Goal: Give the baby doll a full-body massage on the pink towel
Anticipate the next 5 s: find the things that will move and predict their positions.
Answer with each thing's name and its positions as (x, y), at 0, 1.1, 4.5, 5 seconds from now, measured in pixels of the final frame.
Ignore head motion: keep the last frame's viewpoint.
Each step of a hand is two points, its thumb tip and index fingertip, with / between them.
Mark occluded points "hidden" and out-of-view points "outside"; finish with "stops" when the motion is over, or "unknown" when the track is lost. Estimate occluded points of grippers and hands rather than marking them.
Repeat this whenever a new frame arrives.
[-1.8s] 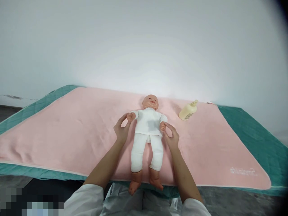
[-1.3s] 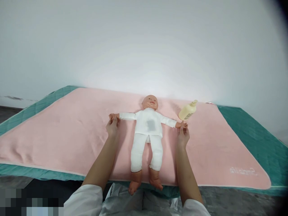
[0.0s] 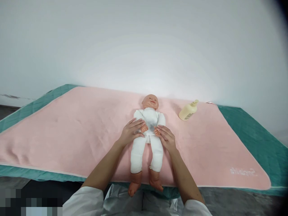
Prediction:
left hand: (145, 136)/(145, 125) (147, 136)/(150, 127) (114, 127)/(111, 128) (114, 119)/(110, 118)
right hand: (159, 135)/(156, 130) (156, 137)/(153, 132) (182, 129)/(178, 125) (179, 126)/(181, 123)

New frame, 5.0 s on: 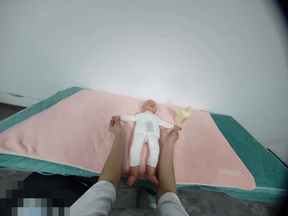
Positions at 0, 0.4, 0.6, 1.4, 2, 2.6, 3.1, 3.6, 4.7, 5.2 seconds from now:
left hand: (117, 119)/(113, 118) (126, 108)/(118, 106) (133, 107)/(124, 100) (138, 110)/(138, 107) (135, 102)/(134, 98) (124, 116)/(121, 111) (128, 136)/(127, 130) (130, 138)/(128, 131) (138, 103)/(135, 96) (140, 110)/(138, 104)
right hand: (175, 128)/(176, 126) (171, 121)/(180, 121) (166, 115)/(173, 111) (159, 112)/(158, 110) (165, 111)/(169, 108) (171, 130)/(176, 126) (165, 142)/(167, 139) (165, 143)/(166, 141) (163, 109)/(164, 105) unknown

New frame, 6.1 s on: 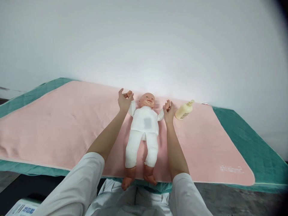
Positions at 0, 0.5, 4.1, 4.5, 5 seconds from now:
left hand: (132, 95)/(123, 89) (122, 112)/(117, 105) (139, 103)/(137, 99) (129, 95)/(121, 89) (122, 107)/(120, 103)
right hand: (164, 106)/(170, 101) (171, 123)/(172, 120) (156, 107)/(157, 105) (166, 108)/(175, 105) (169, 126)/(173, 123)

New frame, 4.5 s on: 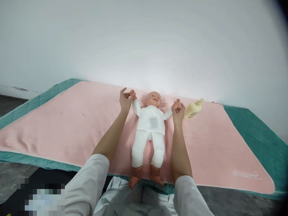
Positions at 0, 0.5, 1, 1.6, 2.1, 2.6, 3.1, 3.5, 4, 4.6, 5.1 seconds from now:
left hand: (134, 94)/(126, 88) (128, 106)/(125, 103) (126, 128)/(123, 119) (127, 132)/(126, 125) (121, 119)/(112, 113) (131, 96)/(126, 92) (140, 102)/(138, 96) (142, 102)/(142, 102) (137, 101)/(130, 93) (131, 106)/(126, 102) (126, 127)/(121, 115)
right hand: (172, 107)/(181, 103) (176, 125)/(180, 123) (173, 137)/(175, 134) (172, 139)/(173, 135) (180, 130)/(183, 124) (175, 106)/(179, 101) (167, 108)/(168, 102) (165, 107)/(164, 105) (170, 107)/(173, 102) (177, 116)/(179, 111) (172, 133)/(175, 126)

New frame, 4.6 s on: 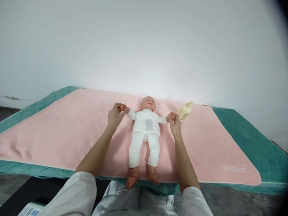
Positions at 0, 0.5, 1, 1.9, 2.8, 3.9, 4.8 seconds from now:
left hand: (127, 109)/(123, 106) (123, 130)/(118, 119) (125, 135)/(122, 128) (122, 134)/(120, 126) (113, 128)/(110, 121) (137, 184)/(128, 168) (120, 177)/(112, 167)
right hand: (170, 117)/(172, 112) (167, 134)/(170, 127) (165, 139)/(168, 134) (168, 139)/(168, 135) (180, 132)/(181, 131) (182, 134)/(183, 131) (182, 135)/(183, 132)

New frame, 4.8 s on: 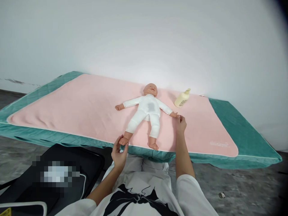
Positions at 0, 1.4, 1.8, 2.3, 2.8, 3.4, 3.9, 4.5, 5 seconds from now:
left hand: (128, 143)/(121, 137) (138, 121)/(133, 112) (145, 110)/(142, 102) (144, 113)/(141, 105) (136, 127)/(131, 120) (129, 145)/(126, 140) (129, 146)/(127, 140) (132, 135)/(125, 126) (140, 114)/(136, 104)
right hand: (179, 117)/(179, 115) (166, 103)/(168, 98) (158, 105)/(156, 100) (160, 105)/(159, 100) (173, 105)/(178, 102) unknown

